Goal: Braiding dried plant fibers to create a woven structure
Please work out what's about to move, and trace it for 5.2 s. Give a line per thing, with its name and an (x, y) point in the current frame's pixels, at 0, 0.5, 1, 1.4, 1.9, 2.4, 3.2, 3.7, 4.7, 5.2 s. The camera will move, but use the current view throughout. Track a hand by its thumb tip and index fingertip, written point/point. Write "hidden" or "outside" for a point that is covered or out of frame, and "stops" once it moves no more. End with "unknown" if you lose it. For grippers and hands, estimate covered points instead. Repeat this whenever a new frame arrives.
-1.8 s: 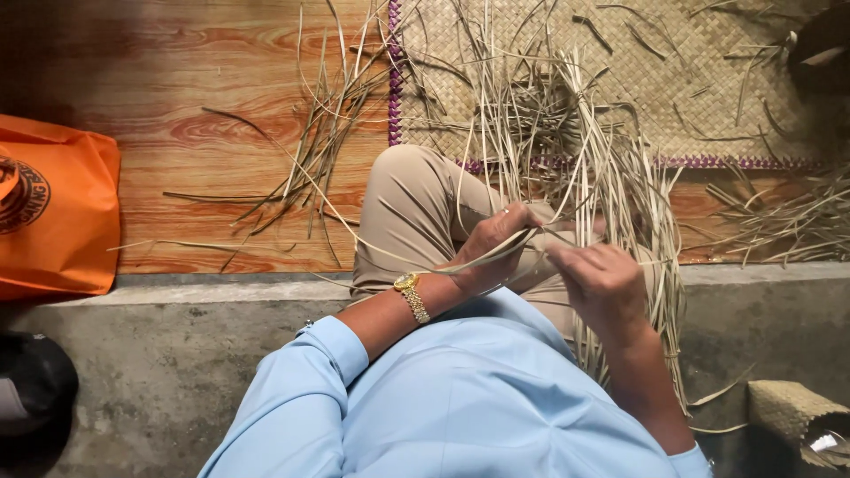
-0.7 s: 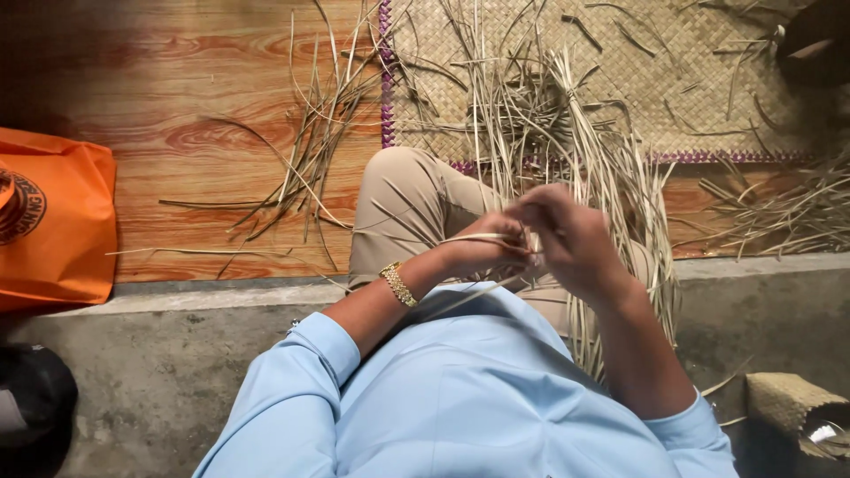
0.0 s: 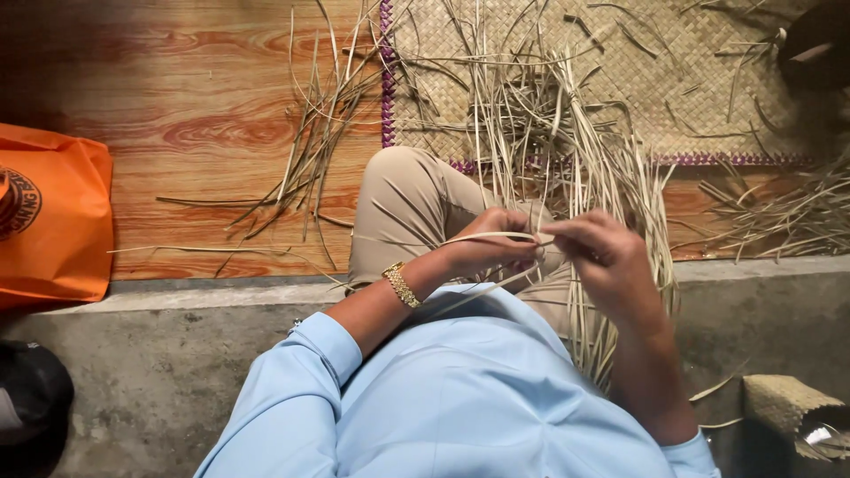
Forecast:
bunch of partly braided dried fiber strips: (539, 242) (543, 256) (539, 265) (541, 260) (552, 251) (551, 248) (538, 247) (538, 246) (545, 251) (527, 251)
left hand: (545, 253)/(535, 253) (545, 268)/(537, 263) (542, 274)/(537, 270) (544, 274)/(540, 269) (554, 259)/(547, 257) (552, 258)/(547, 252) (537, 248)/(533, 243) (537, 250)/(528, 249) (541, 251)/(540, 245) (539, 269)/(538, 263)
right hand: (559, 235)/(549, 225) (554, 262)/(542, 252) (549, 265)/(541, 262) (551, 263)/(544, 262) (557, 251)/(553, 249) (560, 250)/(556, 247) (545, 258)/(546, 244) (621, 196)/(630, 206) (574, 270)/(566, 261) (526, 242)/(526, 239)

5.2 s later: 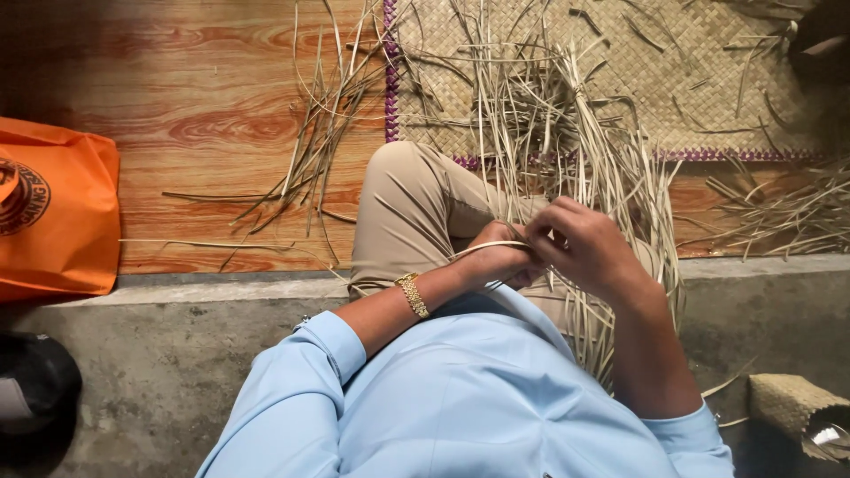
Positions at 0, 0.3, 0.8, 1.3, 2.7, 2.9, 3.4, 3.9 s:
bunch of partly braided dried fiber strips: (531, 247) (527, 238) (548, 239) (547, 252) (547, 253) (547, 258) (542, 259) (535, 253)
left hand: (544, 265)/(543, 260) (543, 267)/(542, 266) (544, 242)/(537, 246) (545, 260)/(544, 254) (542, 260)/(538, 257) (540, 263)/(538, 261) (543, 271)/(534, 266) (536, 266)/(530, 265)
right hand: (530, 237)/(530, 234) (526, 233)/(535, 229) (563, 242)/(564, 235) (556, 260)/(555, 251) (555, 260)/(557, 249) (556, 261)/(556, 250) (550, 261)/(547, 256) (538, 249)/(539, 244)

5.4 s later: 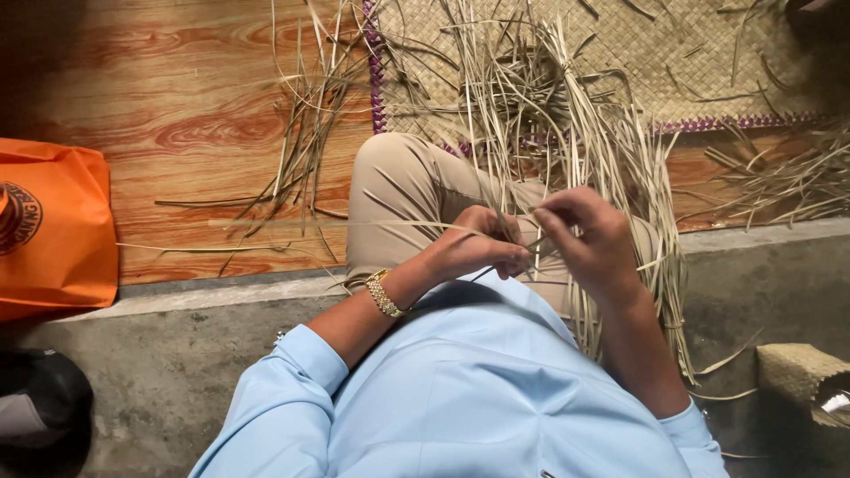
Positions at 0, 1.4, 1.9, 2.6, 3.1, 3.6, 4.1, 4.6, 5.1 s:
bunch of partly braided dried fiber strips: (530, 244) (543, 221) (553, 203) (561, 199) (554, 195) (566, 197) (546, 199) (548, 196) (556, 197)
left hand: (533, 258)/(528, 255) (531, 240)/(558, 197) (551, 189)/(566, 174) (542, 164)/(523, 149) (553, 164)/(542, 176) (544, 231)/(538, 225) (568, 159)/(545, 170) (538, 225)/(526, 226) (546, 241)/(544, 234)
right hand: (540, 216)/(546, 210) (533, 238)/(529, 249) (548, 212)/(544, 215) (564, 197)/(548, 210) (553, 202)/(540, 217) (577, 186)/(565, 193) (544, 208)/(531, 214) (556, 187)/(546, 196) (566, 184)/(555, 189)

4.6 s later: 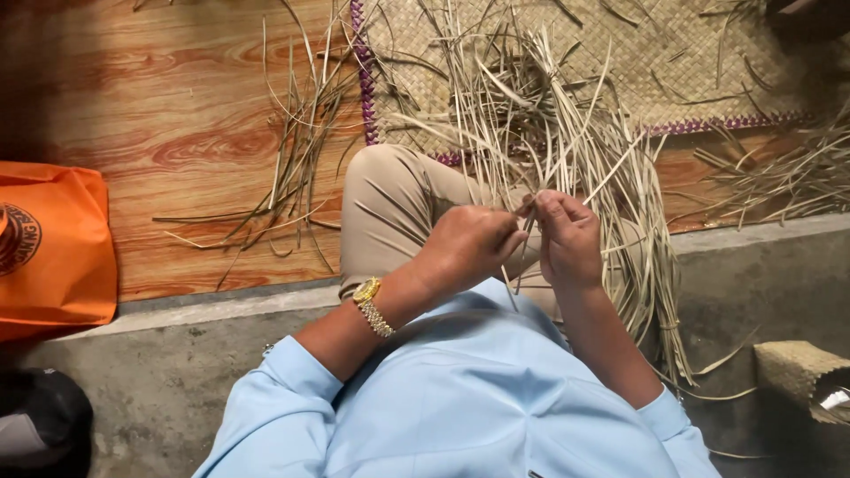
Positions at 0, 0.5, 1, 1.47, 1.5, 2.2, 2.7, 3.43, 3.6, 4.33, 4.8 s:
bunch of partly braided dried fiber strips: (534, 202) (542, 203) (542, 202) (523, 200) (521, 200) (524, 201) (527, 202) (537, 206) (540, 203) (555, 198) (547, 198)
left hand: (525, 231)/(514, 232) (535, 246)/(533, 240) (517, 234)/(512, 231) (527, 164)/(515, 176) (528, 168)/(514, 180) (540, 176)/(540, 175) (548, 178)/(549, 179) (582, 161)/(598, 138) (550, 145)/(557, 136) (529, 225)/(555, 206) (535, 210)/(540, 204)
right hand: (541, 193)/(532, 202) (551, 190)/(541, 195) (552, 191)/(540, 194) (516, 210)/(510, 217) (516, 210)/(510, 219) (518, 211)/(510, 222) (516, 213)/(512, 226) (531, 210)/(524, 219) (536, 203)/(531, 213) (565, 197)/(556, 205) (548, 201)/(543, 211)

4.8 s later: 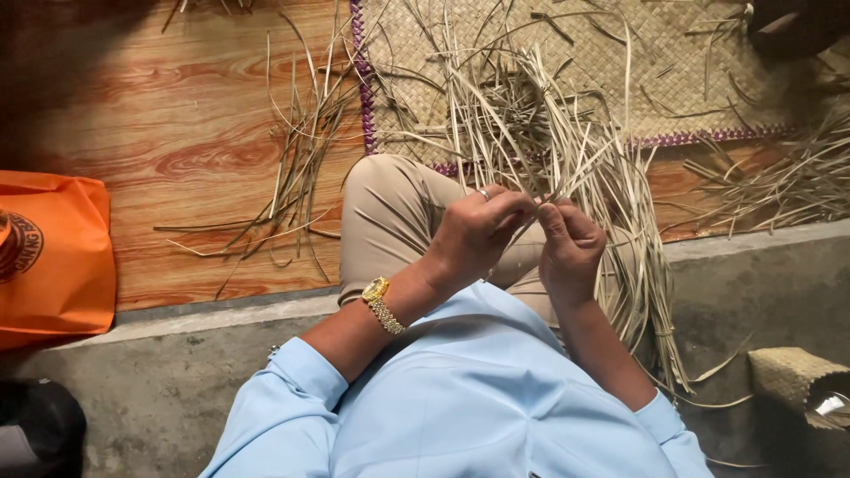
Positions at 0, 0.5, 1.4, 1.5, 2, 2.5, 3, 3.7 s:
bunch of partly braided dried fiber strips: (542, 203) (540, 204) (534, 207) (527, 202) (582, 175) (646, 165) (629, 184) (673, 186)
left hand: (530, 214)/(535, 208) (516, 225)/(533, 218) (525, 183)/(522, 164) (541, 174)/(541, 167) (723, 384)/(797, 378) (475, 233)/(470, 236) (490, 230)/(493, 222) (468, 222)/(456, 230)
right hand: (543, 207)/(539, 216) (542, 208)/(537, 217) (534, 211)/(530, 221) (529, 211)/(525, 219) (599, 159)/(589, 166) (665, 150)/(663, 149) (637, 182)/(633, 169) (686, 174)/(689, 169)

